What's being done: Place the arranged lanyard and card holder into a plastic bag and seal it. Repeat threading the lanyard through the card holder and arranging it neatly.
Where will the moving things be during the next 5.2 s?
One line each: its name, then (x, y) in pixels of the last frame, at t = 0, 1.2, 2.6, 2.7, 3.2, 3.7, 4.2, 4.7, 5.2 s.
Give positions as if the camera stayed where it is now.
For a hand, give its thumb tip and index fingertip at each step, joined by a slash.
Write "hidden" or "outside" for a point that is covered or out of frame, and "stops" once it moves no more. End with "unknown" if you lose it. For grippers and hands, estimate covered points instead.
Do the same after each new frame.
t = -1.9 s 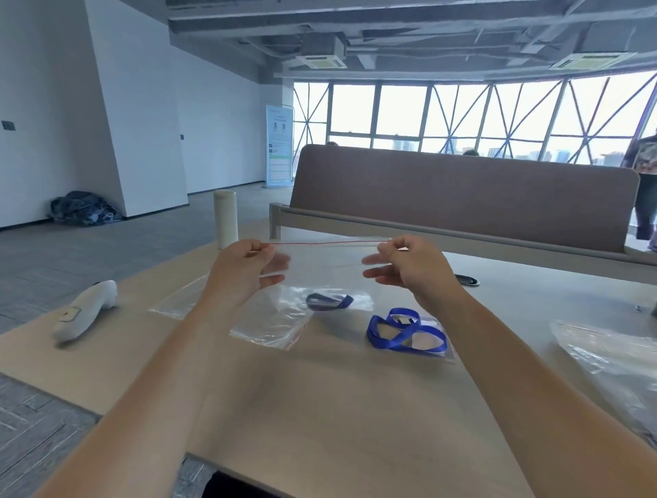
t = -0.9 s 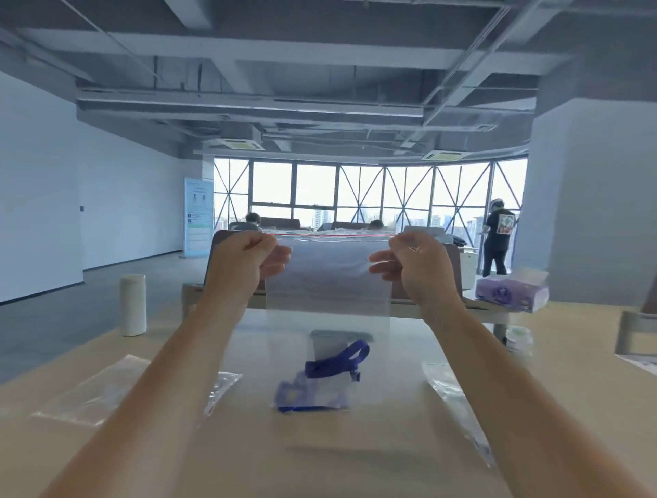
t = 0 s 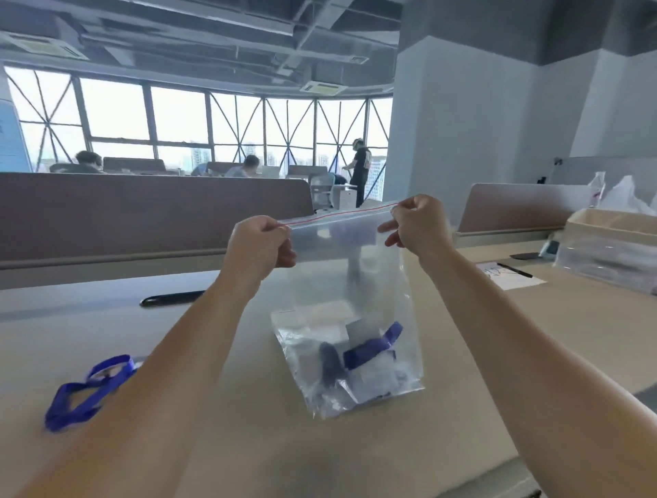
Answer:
clear zip bag with lanyard and badge: (347, 303) (327, 339) (90, 350) stops
blue lanyard: (90, 392) (90, 392) (90, 392) (104, 391) (102, 392) (85, 397) (85, 397) (83, 397) (91, 418)
clear card holder with white card: (121, 378) (121, 378) (121, 378) (137, 384) (124, 383) (88, 328) (35, 335) (17, 331) (23, 331)
left hand: (285, 234)/(288, 239) (273, 301)/(265, 297) (87, 355)/(92, 359) (97, 363)/(99, 366) (94, 370)/(100, 375) (71, 336)/(60, 338) (20, 339)/(14, 343) outside outside
right hand: (399, 212)/(393, 213) (335, 291)/(340, 296) (155, 365)/(146, 346) (142, 379)/(146, 348) (136, 367)/(158, 341) (119, 286)/(104, 285) (106, 320)/(107, 322) (107, 358)/(103, 363) (103, 380)/(109, 367)

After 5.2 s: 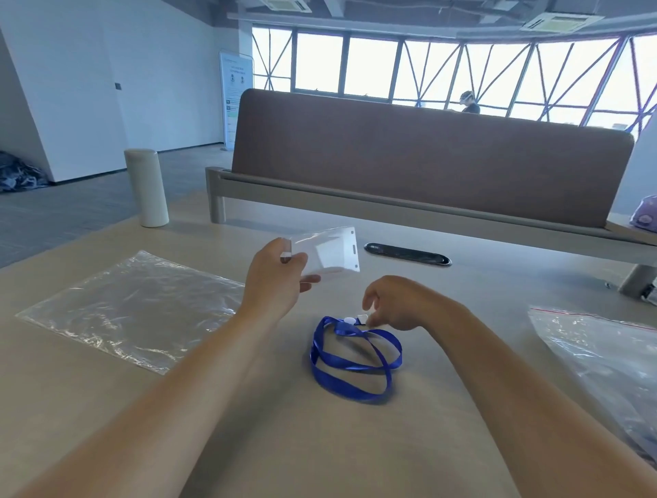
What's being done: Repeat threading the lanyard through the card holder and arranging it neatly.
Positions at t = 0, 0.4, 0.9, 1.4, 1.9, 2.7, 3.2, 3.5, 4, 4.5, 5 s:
blue lanyard: (355, 357) (349, 349) (349, 343) (347, 348) (352, 353) (313, 312) (340, 302) (354, 291) (348, 278) (312, 272) (329, 299)
clear card holder with white card: (326, 253) (316, 252) (331, 270) (352, 285) (347, 290) (291, 232) (315, 234) (335, 301) (324, 282) (300, 237) (340, 308)
left hand: (299, 252)/(296, 245) (295, 250)/(295, 243) (313, 259)/(312, 265) (334, 260)/(341, 273) (341, 263)/(339, 282) (270, 224)/(270, 222) (294, 221)/(307, 219) (326, 268)/(327, 270) (310, 252)/(308, 262) (279, 228)/(279, 227) (334, 271)/(332, 274)
right hand: (363, 322)/(362, 308) (363, 306)/(367, 301) (356, 256)/(363, 255) (355, 253)/(358, 251) (343, 254)/(347, 243) (291, 286)/(290, 281) (321, 286)/(326, 287) (358, 275)/(352, 276) (331, 248)/(332, 249) (310, 278)/(299, 291) (361, 299)/(361, 302)

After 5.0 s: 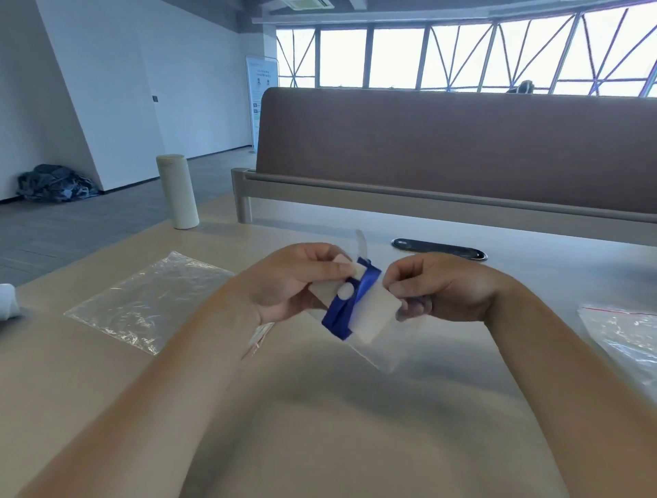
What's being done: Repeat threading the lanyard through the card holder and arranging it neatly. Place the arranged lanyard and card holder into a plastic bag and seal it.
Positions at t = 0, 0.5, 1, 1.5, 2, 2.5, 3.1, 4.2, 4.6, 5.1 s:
blue lanyard: (351, 298) (353, 307) (348, 280) (353, 279) (356, 277) (316, 288) (314, 301) (347, 278) (334, 297) (335, 290)
clear card holder with white card: (363, 308) (363, 325) (361, 291) (354, 282) (354, 274) (314, 286) (314, 303) (350, 282) (338, 299) (343, 299)
clear zip bag with red seal: (167, 303) (167, 303) (167, 303) (167, 303) (167, 303) (167, 303) (176, 312) (256, 286) (249, 285) (253, 304)
left hand: (357, 268)/(355, 271) (361, 279)/(351, 291) (346, 249)/(343, 263) (343, 252)/(352, 262) (344, 242)/(331, 255) (262, 266)/(261, 277) (268, 335)/(257, 321) (300, 267)/(301, 276) (297, 262)/(302, 270) (319, 276)/(324, 279)
right hand: (386, 297)/(387, 301) (372, 254)/(365, 265) (356, 243)/(353, 260) (356, 265)/(356, 243) (359, 268)/(362, 254) (317, 282)/(317, 268) (313, 301)/(308, 278) (344, 272)/(344, 257) (331, 289)/(332, 273) (334, 277)/(343, 264)

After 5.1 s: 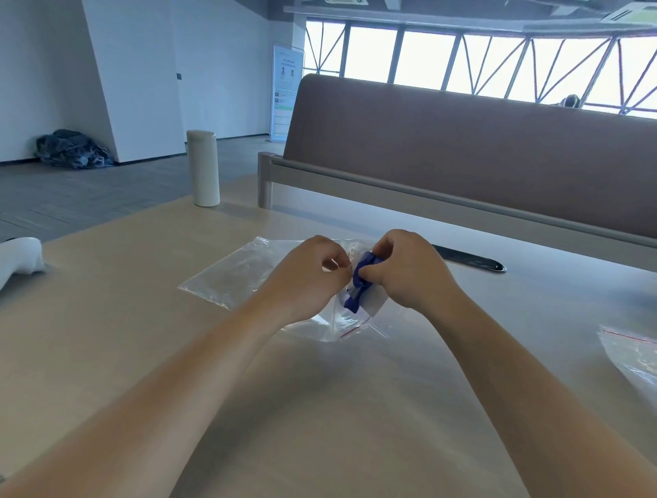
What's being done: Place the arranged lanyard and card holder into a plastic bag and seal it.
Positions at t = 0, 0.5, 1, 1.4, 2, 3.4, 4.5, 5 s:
blue lanyard: (360, 282) (341, 283) (342, 276) (338, 280) (360, 311) (385, 358) (392, 396) (391, 401)
clear card holder with white card: (368, 293) (347, 289) (342, 284) (336, 288) (352, 320) (370, 356) (375, 388) (371, 393)
clear zip bag with red seal: (282, 285) (283, 281) (282, 276) (282, 274) (313, 298) (383, 345) (375, 383) (378, 391)
left hand: (347, 266)/(351, 269) (340, 255)/(343, 266) (340, 253)/(342, 264) (328, 241)/(336, 250) (339, 328)/(310, 321) (302, 274)/(301, 292) (319, 296)/(320, 311) (311, 308)/(313, 317)
right hand: (360, 269)/(371, 257) (355, 277)/(342, 269) (366, 262)/(358, 260) (375, 247)/(379, 242) (410, 266)/(402, 273) (475, 280)/(481, 294) (356, 301)/(359, 307) (329, 312)/(328, 314)

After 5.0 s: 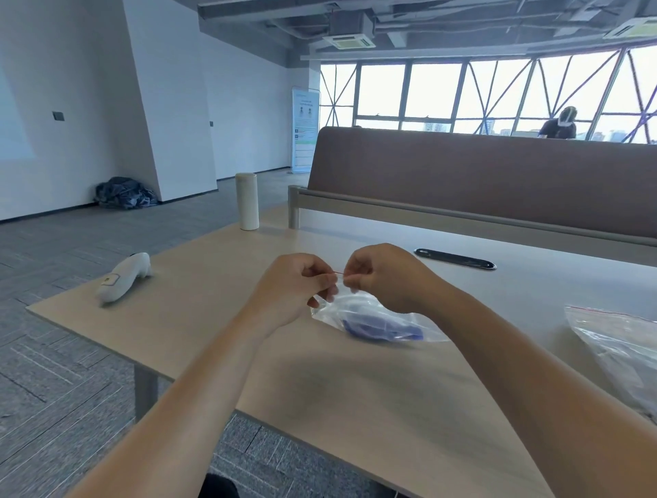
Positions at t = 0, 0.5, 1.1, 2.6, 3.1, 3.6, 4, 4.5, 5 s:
blue lanyard: (382, 330) (381, 329) (381, 328) (373, 289) (379, 223) (435, 120) (489, 99) outside outside
clear card holder with white card: (370, 325) (371, 325) (374, 325) (365, 292) (378, 237) (437, 122) (491, 102) outside outside
clear zip bag with red seal: (370, 313) (371, 313) (371, 311) (362, 255) (367, 207) (423, 107) (478, 85) outside outside
left hand: (332, 277)/(333, 282) (329, 276)/(332, 280) (356, 281)/(353, 284) (311, 215)/(316, 220) (328, 172)/(334, 172) (376, 90)/(378, 95) (438, 74)/(437, 71) (627, 57)/(615, 69) (648, 236)/(656, 233)
right hand: (342, 277)/(342, 280) (345, 277)/(349, 283) (366, 278)/(368, 280) (424, 214)/(423, 216) (409, 161)/(407, 163) (467, 92)/(472, 89) (558, 60)/(558, 61) outside outside

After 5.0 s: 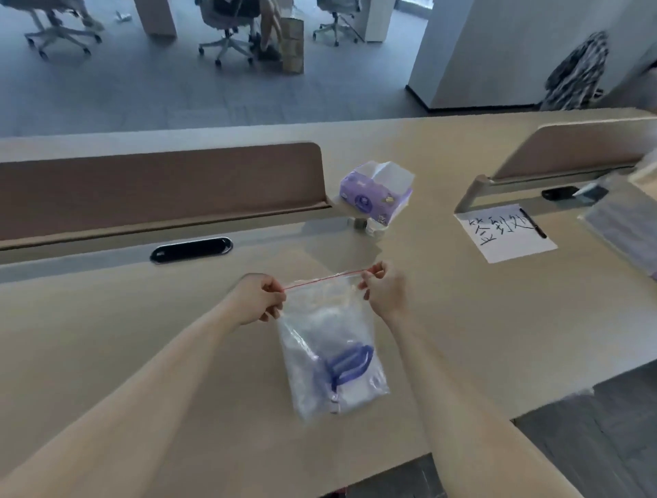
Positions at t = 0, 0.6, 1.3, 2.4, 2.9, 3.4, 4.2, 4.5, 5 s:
clear zip bag with lanyard and badge: (331, 349) (331, 349) (331, 349) (332, 350) (333, 348) (336, 343) (361, 264) (449, 320) outside
clear zip bag with lanyard and badge: hidden hidden hidden (330, 350) (330, 348) (334, 345) (353, 263) (441, 318) outside
blue lanyard: (349, 367) (348, 363) (348, 361) (352, 364) (353, 364) (357, 366) (366, 315) (452, 389) outside
clear card holder with white card: (352, 382) (354, 378) (357, 375) (359, 382) (359, 381) (363, 381) (369, 322) (447, 401) outside
clear zip bag with red seal: (333, 344) (332, 341) (332, 345) (335, 348) (337, 347) (341, 343) (367, 275) (453, 334) outside
left hand: (278, 297)/(279, 299) (280, 284)/(282, 285) (282, 295)/(269, 298) (283, 293)/(282, 298) (284, 295)/(287, 296) (288, 287)/(293, 289) (315, 214)/(314, 222) (421, 228)/(416, 237) outside
right hand: (366, 274)/(366, 277) (352, 273)/(351, 273) (344, 277)/(348, 283) (356, 288)/(356, 286) (353, 287)/(361, 293) (366, 279)/(367, 280) (448, 248)/(440, 258) (585, 294)/(573, 304) outside

